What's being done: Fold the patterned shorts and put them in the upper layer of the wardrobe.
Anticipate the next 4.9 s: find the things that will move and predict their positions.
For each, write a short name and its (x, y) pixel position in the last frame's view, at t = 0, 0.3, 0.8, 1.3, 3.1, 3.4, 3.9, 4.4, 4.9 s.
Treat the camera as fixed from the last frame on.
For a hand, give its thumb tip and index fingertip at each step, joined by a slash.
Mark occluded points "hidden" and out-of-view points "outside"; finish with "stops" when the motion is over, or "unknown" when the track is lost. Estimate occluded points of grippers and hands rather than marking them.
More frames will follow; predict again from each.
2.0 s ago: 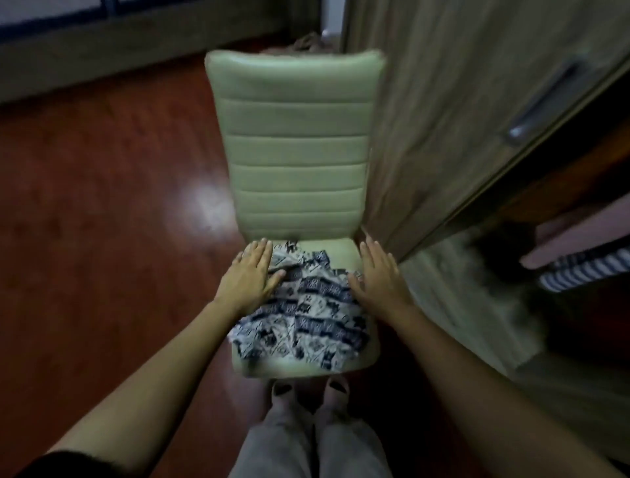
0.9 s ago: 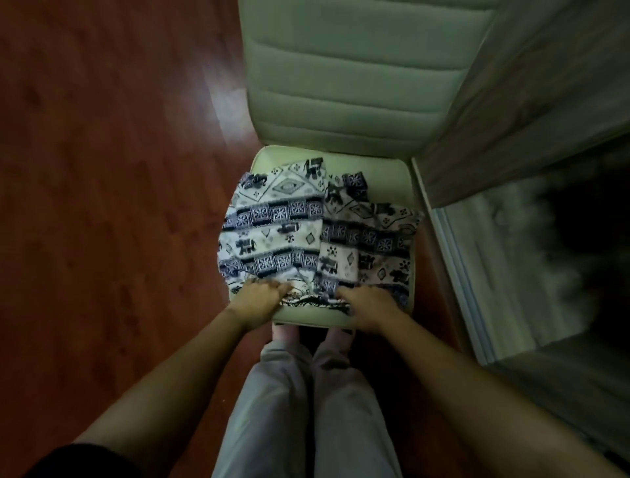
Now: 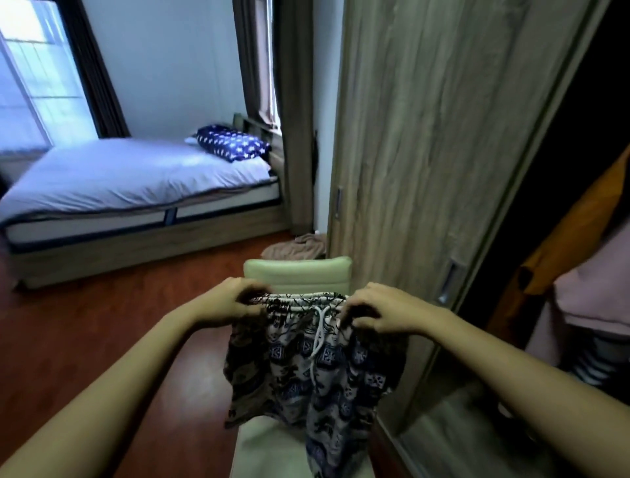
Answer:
black-and-white elephant-patterned shorts: (315, 367) (301, 338) (323, 326) (329, 338) (269, 361) (277, 427) (271, 456) (274, 460) (286, 454)
right hand: (357, 320)/(336, 317) (347, 291)/(331, 275) (343, 248)/(335, 239) (355, 273)/(364, 255) (350, 362)/(351, 365) (331, 385)/(335, 389) (310, 399)/(319, 400) (331, 404)/(333, 400) (294, 465)/(300, 436)

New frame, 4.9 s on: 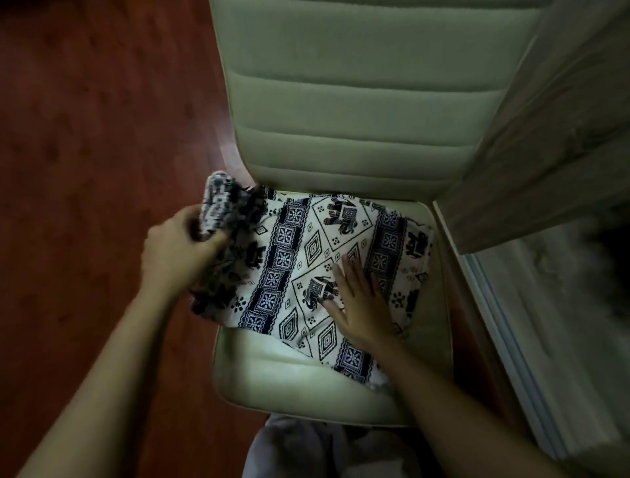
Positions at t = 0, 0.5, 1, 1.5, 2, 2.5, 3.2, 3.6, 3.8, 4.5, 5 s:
black-and-white elephant-patterned shorts: (313, 276) (333, 278) (329, 282) (330, 278) (353, 288) (362, 289) (342, 292) (340, 295) (337, 295) stops
left hand: (225, 232)/(208, 210) (336, 266)/(318, 232) (330, 267)/(320, 229) (270, 250)/(244, 260) (343, 301)/(354, 269) (350, 353)/(362, 334) (274, 263)/(265, 272) (307, 272)/(295, 241) (318, 286)/(314, 254) (288, 294)/(259, 264) (298, 305)/(265, 264)
right hand: (324, 300)/(338, 260) (358, 296)/(377, 264) (356, 298)/(375, 264) (296, 306)/(311, 266) (390, 191)/(382, 203) (423, 270)/(424, 274) (432, 271)/(425, 276) (384, 274)/(388, 255) (350, 293)/(361, 261) (365, 308)/(405, 284) (361, 318)/(392, 285)

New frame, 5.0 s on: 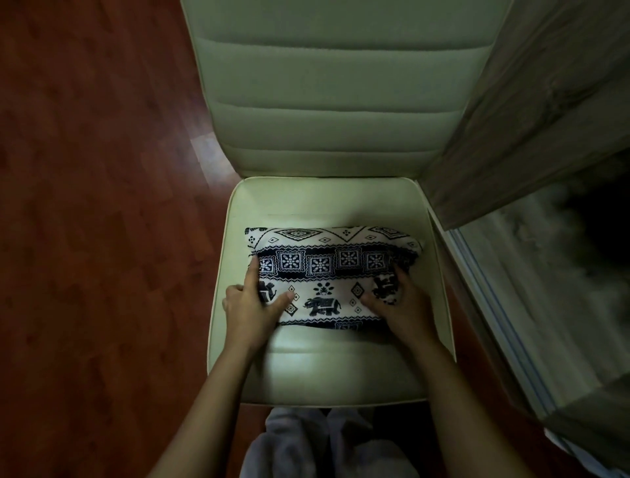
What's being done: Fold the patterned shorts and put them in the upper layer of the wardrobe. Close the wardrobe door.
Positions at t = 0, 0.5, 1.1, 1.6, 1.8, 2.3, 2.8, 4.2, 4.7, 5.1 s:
right hand: (361, 297)/(388, 261) (375, 295)/(399, 252) unknown

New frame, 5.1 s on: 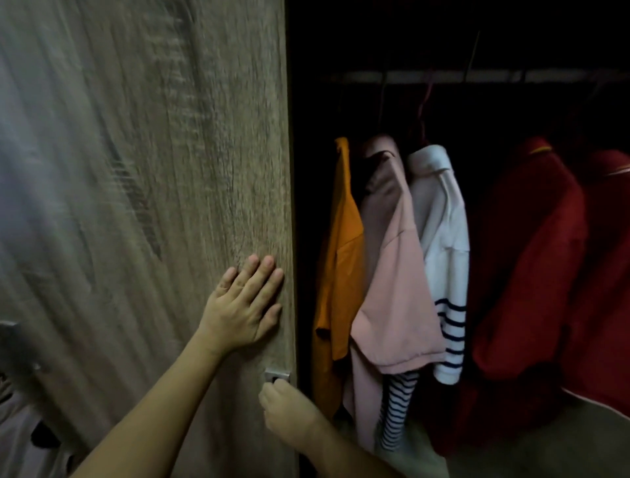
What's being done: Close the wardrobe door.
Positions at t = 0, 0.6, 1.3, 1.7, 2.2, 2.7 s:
wooden sliding wardrobe door: (162, 227) (344, 234) (569, 251) outside outside outside
left hand: (283, 299)/(284, 262) (473, 332)/(494, 295) outside outside outside outside

